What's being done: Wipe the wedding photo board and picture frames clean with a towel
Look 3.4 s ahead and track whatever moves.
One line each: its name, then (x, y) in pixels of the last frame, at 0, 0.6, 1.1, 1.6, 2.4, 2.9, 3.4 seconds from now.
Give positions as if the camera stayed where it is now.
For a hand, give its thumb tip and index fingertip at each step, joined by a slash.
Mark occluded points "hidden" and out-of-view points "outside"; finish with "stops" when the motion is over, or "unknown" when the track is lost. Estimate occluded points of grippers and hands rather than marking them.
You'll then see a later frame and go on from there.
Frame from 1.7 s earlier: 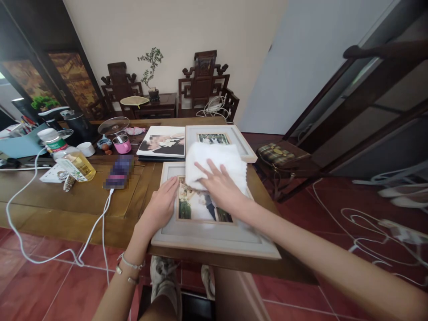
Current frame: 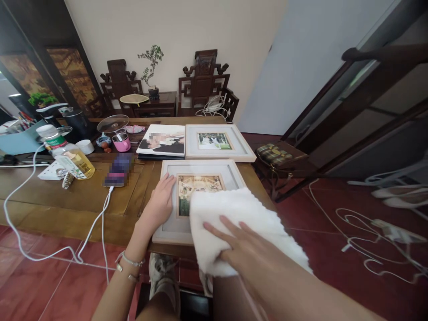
white towel: (241, 228) (219, 170) (249, 198) (211, 194) (222, 182) (243, 205) (250, 173)
right hand: (238, 262)/(216, 262) (213, 192)/(199, 186) (262, 223)/(234, 225) (214, 224)/(194, 219) (220, 204)/(202, 198) (242, 207)/(241, 207) (256, 202)/(245, 211)

